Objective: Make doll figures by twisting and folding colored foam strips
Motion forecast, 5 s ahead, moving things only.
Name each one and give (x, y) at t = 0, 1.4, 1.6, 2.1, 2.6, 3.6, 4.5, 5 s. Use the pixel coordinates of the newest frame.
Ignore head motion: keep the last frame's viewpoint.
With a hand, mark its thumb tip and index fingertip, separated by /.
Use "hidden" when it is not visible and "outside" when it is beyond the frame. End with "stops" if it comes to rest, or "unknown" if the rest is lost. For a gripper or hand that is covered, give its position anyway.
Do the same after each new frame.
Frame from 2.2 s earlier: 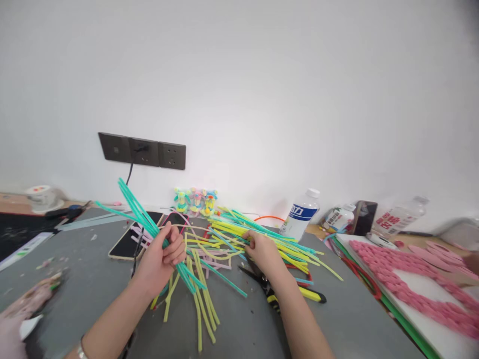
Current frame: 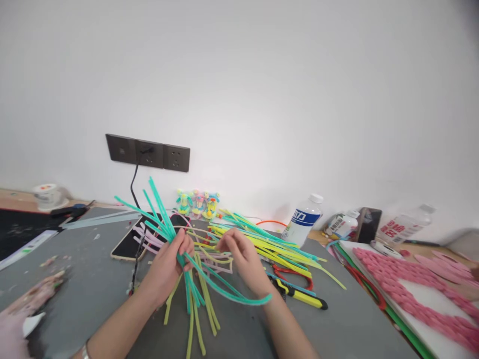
bundle of teal strips: (180, 253) (182, 259) (183, 260) (183, 266) (185, 266) (191, 273) (188, 267) (188, 267)
single teal strip: hidden hidden hidden (231, 232) (269, 226) (204, 254) hidden hidden
left hand: (192, 227)/(183, 255) (192, 229)/(195, 247) (196, 230)/(202, 244) (191, 237)/(190, 251) (195, 234)/(200, 238) (215, 255)/(198, 278) (208, 246)/(208, 254) (208, 245)/(209, 254)
right hand: (227, 237)/(222, 248) (233, 225)/(230, 225) (228, 230)/(224, 232) (223, 230)/(216, 235) (290, 210)/(271, 221) (230, 224)/(224, 235) (243, 237)/(239, 240) (242, 240)/(242, 242)

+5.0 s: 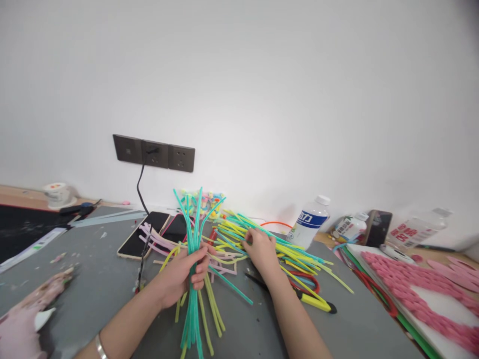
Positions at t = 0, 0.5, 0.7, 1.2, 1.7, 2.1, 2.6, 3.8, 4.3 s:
single teal strip: hidden (282, 217) (285, 220) (259, 249) (304, 223) (245, 271) (198, 289) hidden hidden
single teal strip: hidden hidden hidden hidden hidden hidden hidden (255, 246) (264, 223)
long yellow strip: hidden (273, 211) (267, 221) hidden hidden hidden hidden hidden hidden
left hand: (213, 245)/(214, 254) (213, 244)/(214, 256) (212, 244)/(214, 257) (212, 243)/(214, 256) (213, 244)/(215, 256) (213, 245)/(212, 256) (206, 234)/(199, 255) stops
right hand: (246, 241)/(246, 243) (275, 216)/(278, 226) (280, 218)/(280, 225) (254, 240)/(258, 252) (305, 214)/(295, 209) (227, 238)/(225, 258) (243, 230)/(240, 236) (255, 245)/(252, 245) (265, 223)/(264, 225)

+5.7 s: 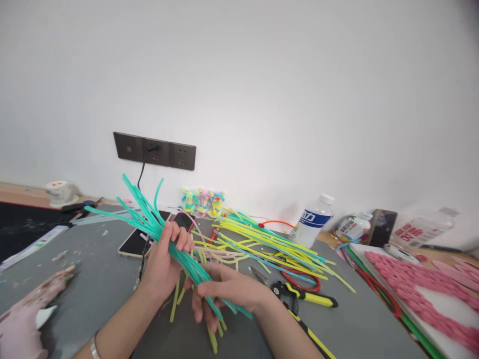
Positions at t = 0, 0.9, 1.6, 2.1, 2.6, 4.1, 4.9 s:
bundle of teal strips: (174, 249) (188, 245) (212, 229) (201, 234) (205, 239) (197, 237) (197, 237)
left hand: (175, 220)/(174, 243) (192, 226)/(190, 244) (179, 226)/(180, 218) (165, 220)/(158, 223) (193, 232)/(194, 219) (214, 255)/(216, 269) (213, 256)/(211, 264)
right hand: (196, 290)/(189, 289) (223, 258)/(221, 268) (249, 234)/(249, 239) (230, 242)/(226, 240) (230, 243)/(226, 239) (223, 248)/(224, 254) (220, 251)/(220, 257)

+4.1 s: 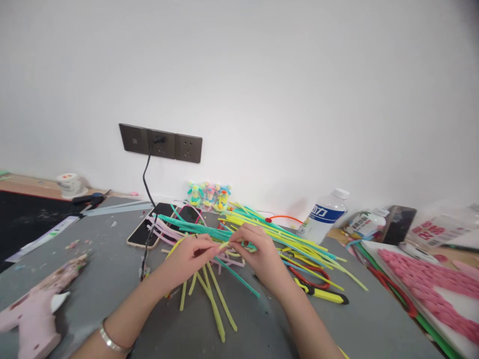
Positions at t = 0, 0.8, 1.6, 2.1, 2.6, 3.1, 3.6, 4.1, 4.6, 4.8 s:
short pale yellow strip: (223, 245) (222, 248) (223, 255) (223, 243) (222, 262) (219, 252) (216, 247) stops
left hand: (221, 247)/(223, 261) (219, 249)/(217, 257) (229, 258)/(219, 270) (223, 244)/(216, 255) (227, 262)/(222, 270) (226, 252)/(218, 258) (219, 237)/(214, 242) (218, 236)/(213, 242) (218, 237)/(210, 247) (219, 237)/(210, 247)
right hand: (230, 241)/(231, 247) (226, 244)/(227, 250) (224, 250)/(223, 257) (228, 239)/(229, 248) (224, 255)/(227, 262) (225, 249)/(224, 255) (218, 246)/(218, 253) (216, 245)/(217, 251) stops

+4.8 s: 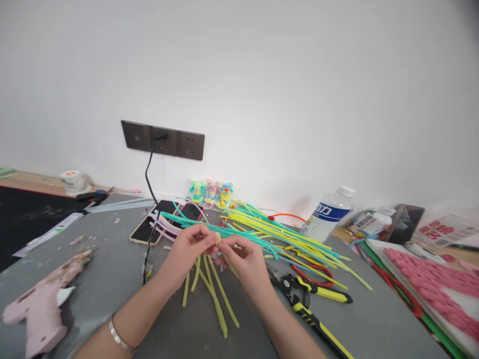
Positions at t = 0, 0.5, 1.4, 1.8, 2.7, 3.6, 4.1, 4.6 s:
short pale yellow strip: (219, 241) (220, 240) (224, 239) (223, 239) (220, 243) (224, 251) (224, 245) (221, 241)
left hand: (222, 234)/(213, 244) (221, 234)/(220, 232) (223, 236)/(218, 243) (221, 231)/(217, 242) (223, 237)/(219, 245) (228, 246)/(221, 256) (227, 242)/(220, 253) (224, 239)/(220, 249)
right hand: (217, 243)/(219, 250) (220, 240)/(225, 245) (230, 237)/(227, 241) (228, 241)/(224, 242) (225, 242)/(223, 247) (229, 244)/(224, 251) (227, 242)/(219, 246) (224, 240)/(217, 240)

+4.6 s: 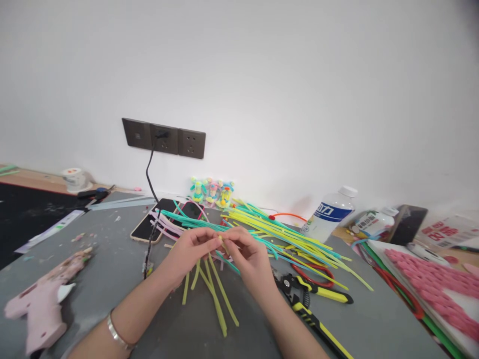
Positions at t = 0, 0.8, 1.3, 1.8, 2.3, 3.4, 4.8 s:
short pale yellow strip: (221, 239) (222, 240) (223, 243) (220, 245) (227, 261) (222, 246) (223, 244)
left hand: (224, 238)/(220, 248) (222, 239)/(220, 239) (222, 242)/(221, 245) (220, 234)/(219, 242) (231, 265)/(223, 272) (224, 239)/(211, 248) (225, 242)/(220, 247)
right hand: (225, 239)/(217, 239) (223, 241)/(224, 225) (225, 243)/(226, 230) (229, 243)/(227, 248) (225, 262)/(229, 259) (221, 247)/(229, 254) (223, 247)/(228, 248)

